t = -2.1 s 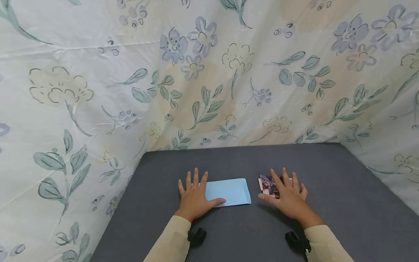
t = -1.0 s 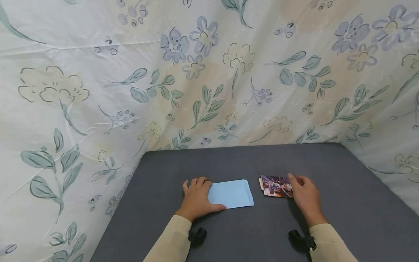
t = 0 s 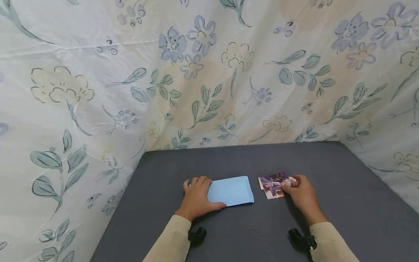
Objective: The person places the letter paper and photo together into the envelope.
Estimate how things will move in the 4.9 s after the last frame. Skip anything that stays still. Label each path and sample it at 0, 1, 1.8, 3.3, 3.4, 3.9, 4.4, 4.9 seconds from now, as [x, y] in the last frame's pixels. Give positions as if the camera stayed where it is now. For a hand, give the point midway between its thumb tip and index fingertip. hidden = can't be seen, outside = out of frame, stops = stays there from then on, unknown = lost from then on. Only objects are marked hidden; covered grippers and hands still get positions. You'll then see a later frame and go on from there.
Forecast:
light blue envelope: [223, 192] [219, 195] [223, 193] [223, 196] [223, 196] [223, 198] [226, 200] [226, 200]
glossy purple photo: [278, 185] [276, 188] [274, 183] [263, 189] [263, 189] [262, 189] [260, 192] [257, 194]
left hand: [221, 194] [219, 197] [222, 195] [225, 198] [225, 198] [226, 199] stops
right hand: [291, 182] [289, 187] [286, 182] [275, 187] [274, 187] [275, 188] [273, 190] [272, 193]

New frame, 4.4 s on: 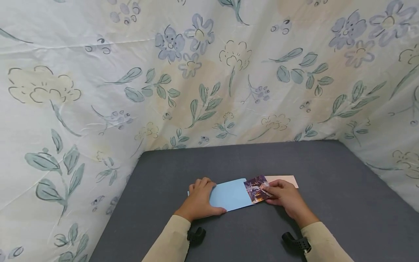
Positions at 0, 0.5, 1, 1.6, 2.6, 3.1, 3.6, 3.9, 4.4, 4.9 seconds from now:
right hand: [269, 188] [268, 190] [265, 191] [262, 193] [257, 198] [257, 195] [256, 196] [258, 197] [261, 190] [275, 176]

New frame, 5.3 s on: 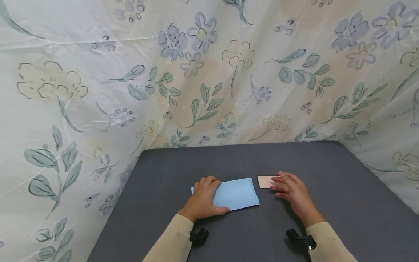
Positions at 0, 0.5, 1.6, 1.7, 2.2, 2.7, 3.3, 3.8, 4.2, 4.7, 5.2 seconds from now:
folded pink letter paper: [278, 182] [278, 182] [279, 181] [278, 181] [272, 183] [272, 182] [273, 180] [275, 179] [272, 181] [269, 182] [266, 183]
right hand: [282, 174] [292, 172] [301, 172] [300, 173] [294, 174] [293, 177] [292, 178] [292, 179] [290, 179] [286, 180] [283, 182]

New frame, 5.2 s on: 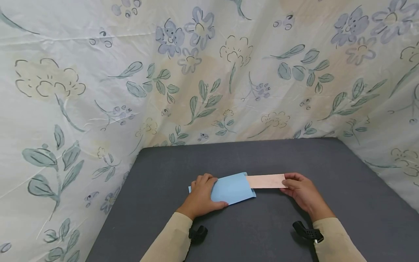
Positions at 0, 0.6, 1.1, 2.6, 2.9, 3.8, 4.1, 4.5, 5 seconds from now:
folded pink letter paper: [266, 181] [262, 184] [261, 187] [256, 191] stops
right hand: [283, 180] [280, 181] [278, 183] [272, 186] [271, 186] [268, 186] [268, 187] [267, 188] [264, 189]

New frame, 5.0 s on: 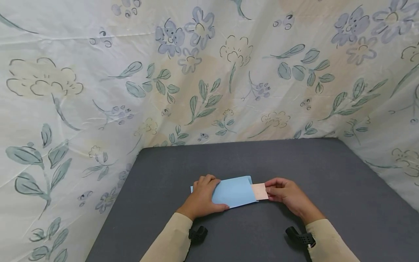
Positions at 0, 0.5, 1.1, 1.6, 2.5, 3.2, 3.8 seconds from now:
right hand: [266, 188] [264, 189] [261, 190] [259, 190] [256, 192] [262, 185] [266, 182]

